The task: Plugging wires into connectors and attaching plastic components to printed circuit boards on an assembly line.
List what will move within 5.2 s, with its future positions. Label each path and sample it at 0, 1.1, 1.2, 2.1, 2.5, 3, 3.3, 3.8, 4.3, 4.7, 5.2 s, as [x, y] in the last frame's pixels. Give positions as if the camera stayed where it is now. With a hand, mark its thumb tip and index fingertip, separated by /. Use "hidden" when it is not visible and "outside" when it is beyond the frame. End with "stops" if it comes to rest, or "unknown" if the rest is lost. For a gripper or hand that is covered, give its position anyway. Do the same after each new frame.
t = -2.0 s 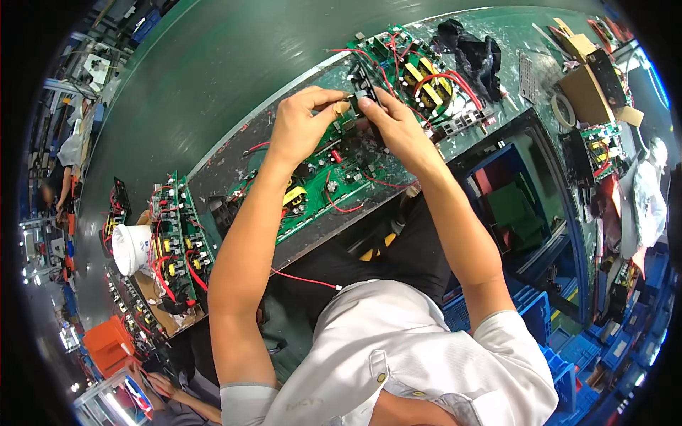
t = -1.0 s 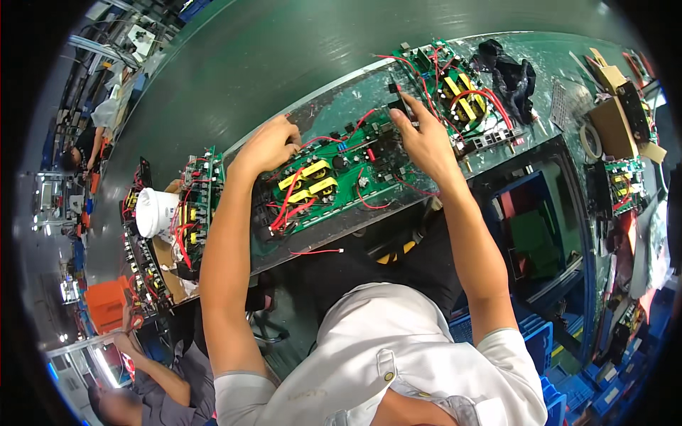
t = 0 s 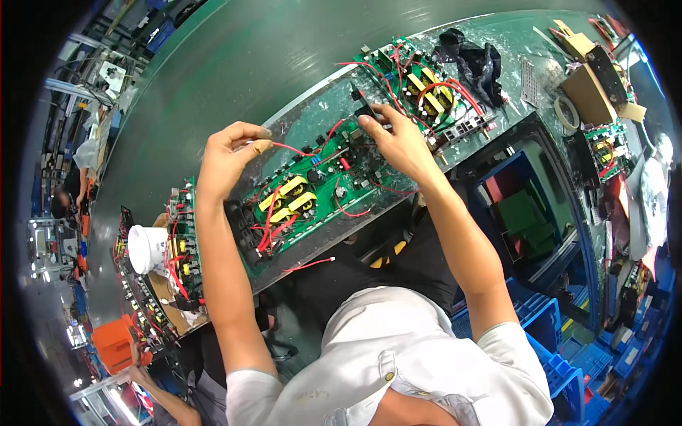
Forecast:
black plastic end panel: [368, 108] [352, 120] [348, 121] [363, 109] stops
red lead with spade terminal: [292, 149] hidden hidden [335, 134] stops
thin red-black wire with white plug: [348, 213] [348, 213] [348, 213] [348, 213] [348, 213] [348, 216] [359, 214] [369, 150] stops
thin red-black wire with white plug: [394, 191] hidden hidden [390, 191] [397, 184] [364, 196] [374, 195] [392, 193] [390, 178] [393, 181] [351, 162]
left hand: [264, 145]/[267, 134] [342, 145]/[344, 132] [333, 149]/[333, 138] [377, 154]/[374, 156] [328, 112]/[330, 110] [342, 214]/[347, 194] [351, 214]/[350, 204] [327, 183]/[330, 177] [393, 193]/[394, 166] [384, 182]/[383, 177] [344, 153]/[341, 144]
right hand: [360, 120]/[372, 108] [351, 128]/[356, 107] [346, 131]/[355, 109] [409, 198]/[409, 192] [416, 188]/[417, 178] [365, 220]/[369, 208] [376, 217]/[373, 206] [402, 205]/[398, 184] [401, 172]/[392, 165] [410, 180]/[405, 176] [381, 116]/[394, 87]

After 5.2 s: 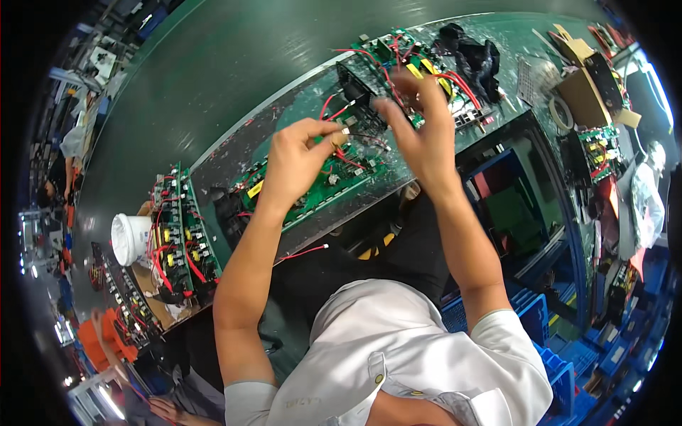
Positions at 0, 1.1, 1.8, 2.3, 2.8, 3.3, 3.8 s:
black plastic end panel: [360, 94] [365, 138] [365, 137] [364, 137] [360, 121] [354, 115] [357, 133]
thin red-black wire with white plug: [368, 136] hidden hidden hidden [345, 138] [342, 139] [328, 140]
thin red-black wire with white plug: [345, 149] [325, 169] [321, 165] [324, 165] hidden hidden hidden
left hand: [339, 140]/[336, 130] [342, 132]/[342, 124] [340, 130]/[340, 123] [340, 128]/[338, 123] [349, 147]/[319, 85] [350, 141]/[352, 129] [331, 126]/[328, 116]
right hand: [381, 102]/[395, 74] [374, 153]/[367, 119] [370, 151]/[364, 117] [371, 152]/[365, 119] [369, 131]/[373, 98] [362, 128]/[366, 130] [357, 144]/[352, 108]

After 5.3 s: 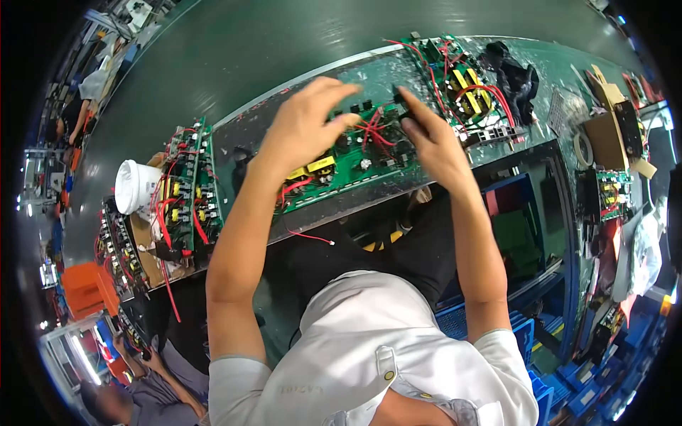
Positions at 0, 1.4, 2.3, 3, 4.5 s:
long red wire with white plug: [311, 236] [304, 204] [356, 179] hidden [374, 166]
long thin red fan wire: hidden [284, 139] [337, 141] [340, 116] [338, 113]
left hand: [351, 115]/[353, 93] [276, 146]/[277, 129] [322, 154]/[321, 146] [324, 104]/[320, 102] [319, 100]/[312, 99]
right hand: [404, 121]/[401, 90] [298, 223]/[305, 220] [411, 175]/[408, 168] [394, 140]/[389, 114] [394, 133]/[390, 114]

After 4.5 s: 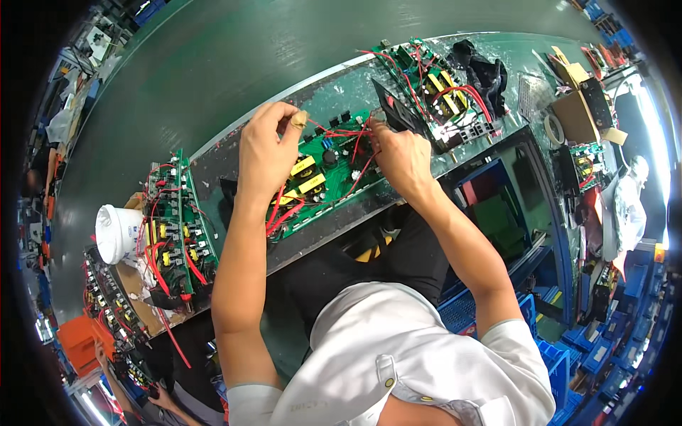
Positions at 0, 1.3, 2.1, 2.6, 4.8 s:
long red wire with white plug: [360, 176] [367, 207] [367, 206] [368, 204] [367, 165]
long thin red fan wire: [323, 128] [245, 149] hidden hidden hidden
left hand: [303, 116]/[295, 116] [204, 97]/[224, 93] [358, 227]/[356, 216] [361, 221]/[359, 207] [344, 203]/[347, 180]
right hand: [376, 140]/[370, 122] [393, 189]/[382, 170] [399, 195]/[386, 193] [385, 194]/[383, 199] [384, 167]/[387, 162]

